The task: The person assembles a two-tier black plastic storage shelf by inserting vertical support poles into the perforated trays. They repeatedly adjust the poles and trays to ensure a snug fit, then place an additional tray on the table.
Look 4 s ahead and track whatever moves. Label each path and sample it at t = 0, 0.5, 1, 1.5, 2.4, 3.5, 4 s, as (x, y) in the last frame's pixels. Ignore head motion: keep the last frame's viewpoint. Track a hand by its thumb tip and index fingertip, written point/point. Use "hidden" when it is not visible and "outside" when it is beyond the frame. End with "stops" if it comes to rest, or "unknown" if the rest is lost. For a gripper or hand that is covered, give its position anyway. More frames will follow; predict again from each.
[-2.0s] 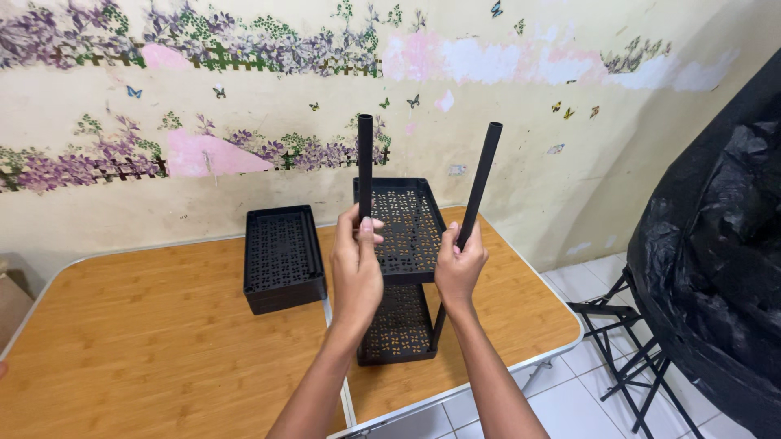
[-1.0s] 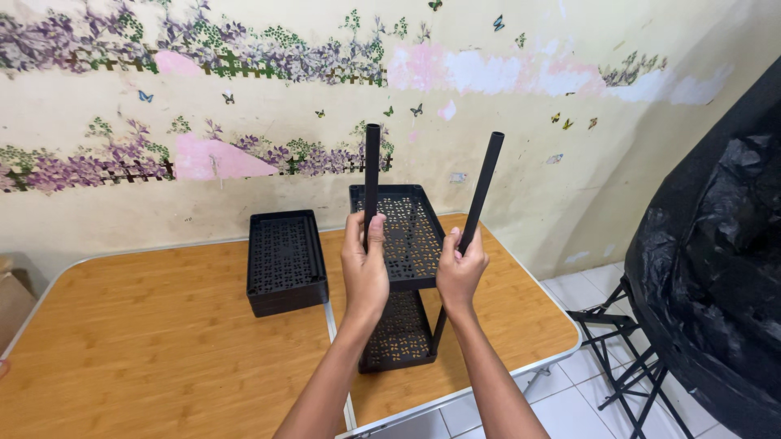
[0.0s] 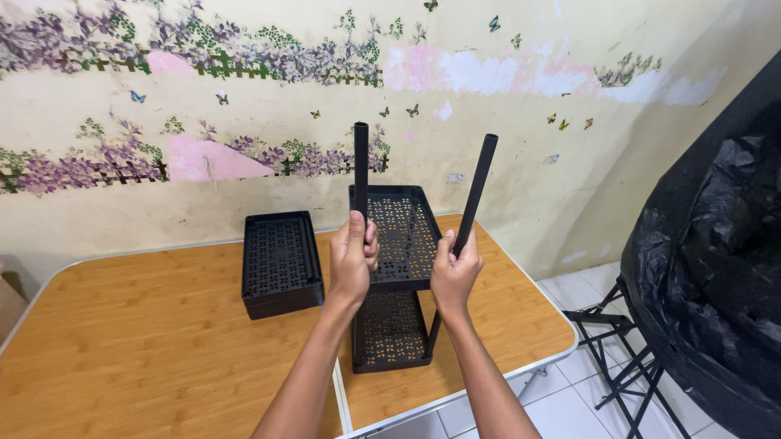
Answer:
left hand: (351, 212)/(369, 242) (367, 220)/(372, 231) (352, 211)/(364, 242) (362, 222)/(366, 211) (378, 232)/(373, 223) (375, 259)/(368, 241) (371, 263)/(362, 243)

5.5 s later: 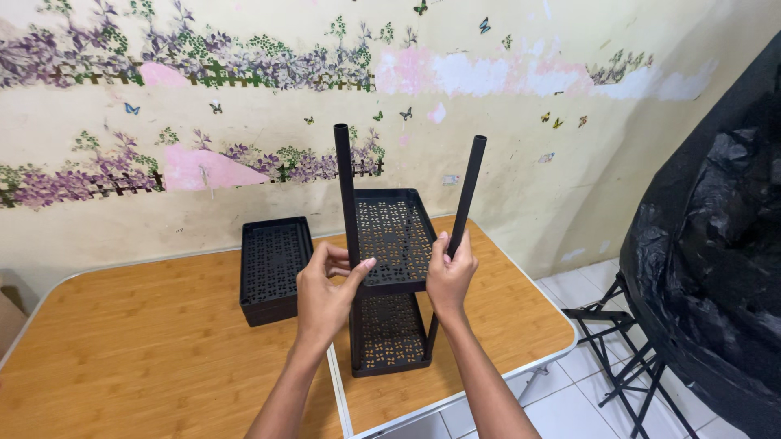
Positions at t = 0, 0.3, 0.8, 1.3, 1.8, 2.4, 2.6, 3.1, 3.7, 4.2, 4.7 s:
black plastic support pole: (349, 202) (348, 202) (357, 203) (335, 199) (359, 206) (350, 214) (350, 214) (351, 214) (360, 224) (365, 219) (369, 215)
black plastic support pole: (464, 204) (464, 203) (464, 203) (464, 204) (470, 199) (461, 202) (464, 203) (468, 205) (475, 202) (477, 199) (466, 223)
two-tier black plastic shelf: (392, 282) (392, 282) (392, 282) (390, 281) (390, 275) (387, 281) (387, 283) (389, 281) (395, 277) (399, 272) (408, 266)
left hand: (373, 260)/(353, 263) (372, 260)/(350, 263) (368, 254)/(362, 243) (339, 246)/(327, 240) (356, 267)/(345, 251) (354, 265)/(348, 255) (353, 263)/(347, 252) (356, 263)/(350, 253) (371, 267)/(361, 251) (376, 258)/(366, 244) (380, 255)/(370, 241)
right hand: (443, 232)/(441, 246) (443, 232)/(441, 246) (442, 232)/(440, 246) (443, 233)/(442, 248) (448, 232)/(444, 257) (442, 216)/(440, 253) (443, 217)/(445, 253) (443, 219)/(450, 250) (454, 216)/(452, 243) (462, 222)/(496, 206) (411, 273)/(404, 264)

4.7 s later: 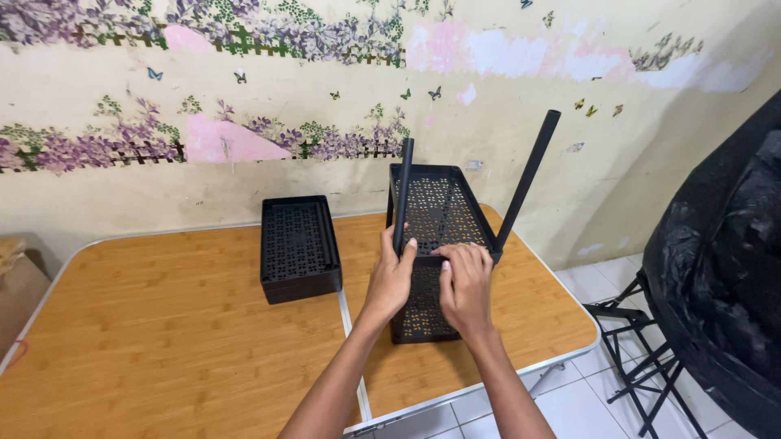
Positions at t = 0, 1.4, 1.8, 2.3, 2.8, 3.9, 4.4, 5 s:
black plastic support pole: (403, 199) (294, 240) (307, 227) (308, 224) (308, 224) (316, 231) stops
left hand: (412, 241)/(401, 225) (302, 269)/(298, 263) (323, 260)/(316, 247) (321, 258)/(319, 246) (327, 264)/(322, 243) (346, 250)/(350, 235) (428, 224)/(429, 224) (427, 236)/(426, 240)
right hand: (445, 261)/(438, 252) (330, 304)/(336, 265) (327, 302)/(340, 261) (328, 299)/(345, 258) (330, 298)/(344, 259) (351, 265)/(349, 236) (502, 231)/(510, 216) (477, 244)/(481, 237)

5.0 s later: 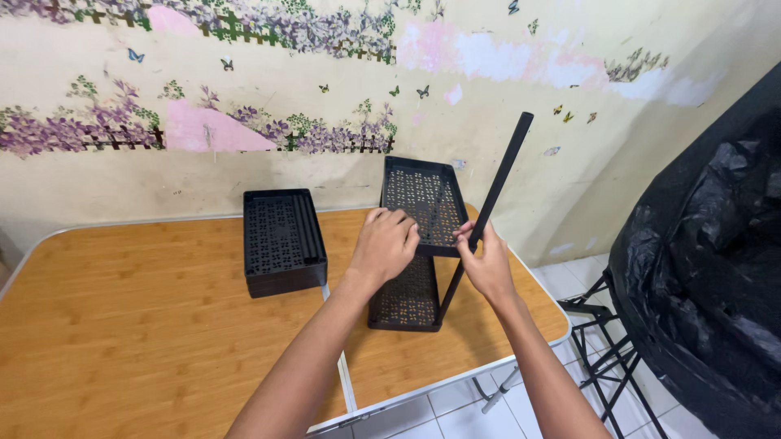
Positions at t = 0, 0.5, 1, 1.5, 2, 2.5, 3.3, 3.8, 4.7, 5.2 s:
black plastic support pole: (499, 182) (458, 190) (419, 190) (419, 179) (407, 163) (399, 160) (395, 161) stops
two-tier black plastic shelf: (416, 244) (430, 264) (432, 267) (439, 263) (452, 262) (446, 259) stops
left hand: (414, 227)/(412, 231) (380, 231)/(392, 224) (393, 228)/(401, 211) (425, 188)/(429, 203) (413, 158)/(421, 185) (414, 122)/(417, 129) (400, 211)/(405, 186) (400, 216)/(396, 197) (398, 224)/(393, 209) (391, 227)/(398, 206)
right hand: (462, 235)/(464, 229) (426, 288)/(427, 239) (397, 291)/(404, 253) (460, 263)/(457, 232) (462, 230)/(463, 220) stops

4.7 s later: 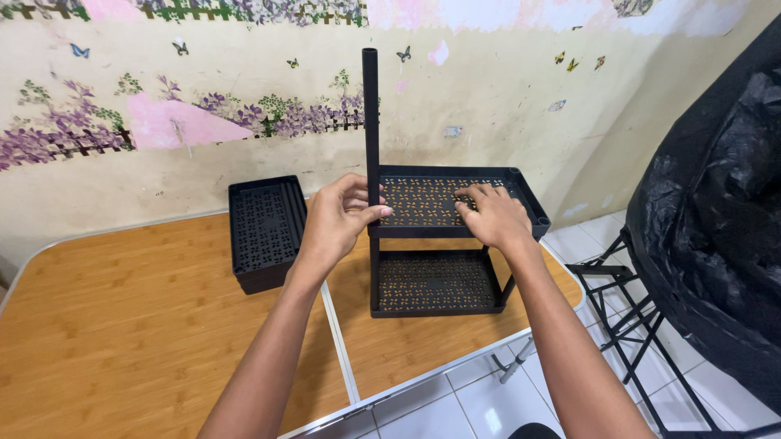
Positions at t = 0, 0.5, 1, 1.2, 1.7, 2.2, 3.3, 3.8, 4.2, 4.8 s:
left hand: (386, 211)/(379, 194) (380, 215)/(385, 191) (384, 209)/(384, 190) (379, 203)/(385, 183) stops
right hand: (459, 206)/(461, 193) (459, 206)/(461, 192) (458, 206)/(460, 192) (459, 206)/(460, 192) (460, 205)/(462, 192) (460, 206)/(462, 192) (460, 202)/(461, 195) (439, 214)/(443, 202) (435, 212)/(438, 196) (434, 213)/(437, 198)

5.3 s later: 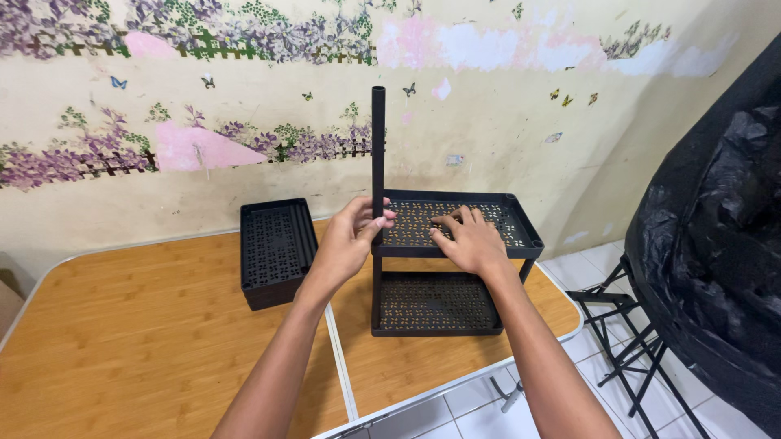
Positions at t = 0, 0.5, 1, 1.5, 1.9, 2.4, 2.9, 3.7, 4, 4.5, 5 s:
left hand: (386, 219)/(388, 202) (387, 219)/(385, 199) (387, 222)/(385, 202) (388, 225)/(380, 215) (385, 234)/(377, 218) (386, 227)/(378, 212) (389, 219)/(386, 206) (392, 222)/(383, 214) (382, 214)/(390, 196) (386, 214)/(385, 192) (388, 218)/(385, 203)

